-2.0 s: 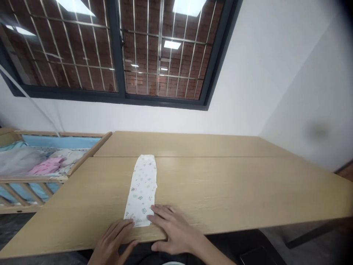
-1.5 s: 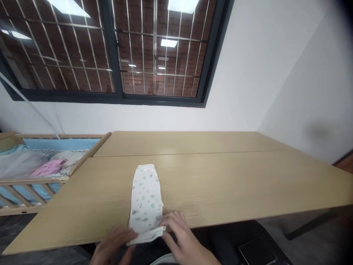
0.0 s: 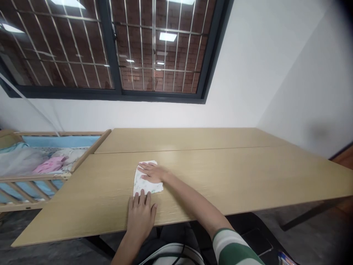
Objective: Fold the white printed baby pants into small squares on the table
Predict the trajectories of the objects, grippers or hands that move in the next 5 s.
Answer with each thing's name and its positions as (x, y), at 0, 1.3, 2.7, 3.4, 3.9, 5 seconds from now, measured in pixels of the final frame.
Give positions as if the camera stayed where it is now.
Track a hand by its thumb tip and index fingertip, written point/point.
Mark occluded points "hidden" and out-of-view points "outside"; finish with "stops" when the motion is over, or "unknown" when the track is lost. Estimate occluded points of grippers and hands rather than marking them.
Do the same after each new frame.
white printed baby pants: (147, 181) (145, 170) (147, 166) (148, 166) (149, 164) (154, 170)
left hand: (151, 203)/(148, 193) (141, 178)/(140, 172) (149, 168)/(144, 159) (149, 172)/(148, 163) (145, 162)/(144, 162) (148, 173)/(149, 166)
right hand: (138, 182)/(134, 173) (155, 168)/(153, 168) (150, 167)/(148, 160) (153, 172)/(151, 160) (152, 163)/(156, 153) (157, 162)/(159, 156)

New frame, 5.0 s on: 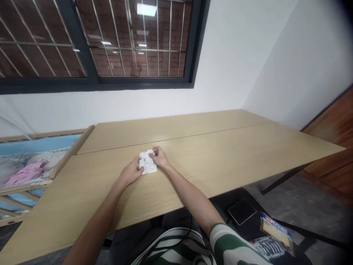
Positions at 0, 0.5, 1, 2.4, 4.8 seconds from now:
left hand: (142, 167)/(142, 159) (153, 174)/(153, 171) (154, 175)/(155, 169) (140, 163)/(138, 166) unknown
right hand: (150, 154)/(152, 148) (142, 161)/(136, 158) (147, 156)/(144, 150) (149, 155)/(149, 150) (83, 252)/(86, 252)

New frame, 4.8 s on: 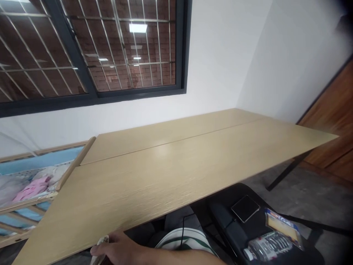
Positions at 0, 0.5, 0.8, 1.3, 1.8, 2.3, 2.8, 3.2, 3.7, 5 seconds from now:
white printed baby pants: (99, 252) (73, 255) (80, 221) (143, 177) (144, 175) (140, 181) (138, 180) (129, 191) (128, 195) (144, 180)
right hand: (90, 253)/(93, 253) (94, 254)/(111, 238) (122, 168)/(124, 163) (154, 147)/(157, 146) (155, 151)/(155, 151) (154, 151)/(154, 150) (147, 144)/(148, 141) (128, 150)/(129, 146) (120, 164)/(117, 162) (137, 157)/(135, 153)

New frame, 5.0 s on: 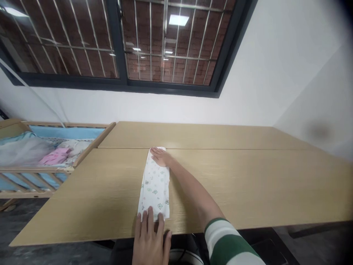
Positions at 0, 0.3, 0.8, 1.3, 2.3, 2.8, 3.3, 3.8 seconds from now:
white printed baby pants: (155, 184) (157, 182) (156, 186) (162, 186) (161, 168) (160, 173) (162, 169) (161, 162)
left hand: (163, 230)/(162, 214) (161, 225)/(163, 211) (152, 235)/(156, 223) (147, 214)/(150, 209) (171, 200)/(161, 191) (168, 197)/(162, 184) (154, 182)/(155, 183) (157, 170)/(156, 166)
right hand: (152, 156)/(150, 150) (156, 155)/(153, 148) (162, 242)/(155, 210) (174, 207)/(169, 204) (147, 188)/(141, 182) (154, 159)/(151, 151) (168, 161)/(166, 162) (168, 165)/(165, 163)

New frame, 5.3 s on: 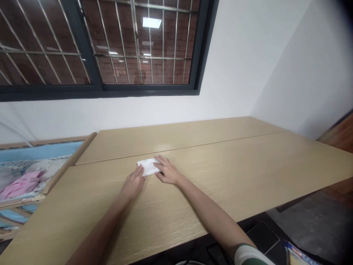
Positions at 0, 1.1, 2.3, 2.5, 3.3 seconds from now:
white printed baby pants: (148, 166) (148, 174) (147, 169) stops
left hand: (145, 176)/(145, 168) (141, 170)/(137, 165) (152, 189)/(151, 188) (151, 188)/(151, 184) (145, 178)/(144, 178)
right hand: (156, 173)/(153, 164) (156, 162)/(160, 159) (146, 177)/(140, 173) (148, 173)/(144, 165) (155, 165)/(155, 156)

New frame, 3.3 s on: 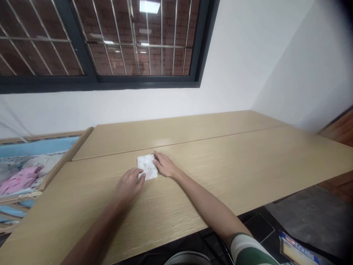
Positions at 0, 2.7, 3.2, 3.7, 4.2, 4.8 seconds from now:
white printed baby pants: hidden outside outside (105, 235) (143, 197) (146, 180)
right hand: (153, 160)/(153, 151) outside outside (152, 173)/(144, 167) (163, 159)/(160, 157) (162, 148)/(160, 147)

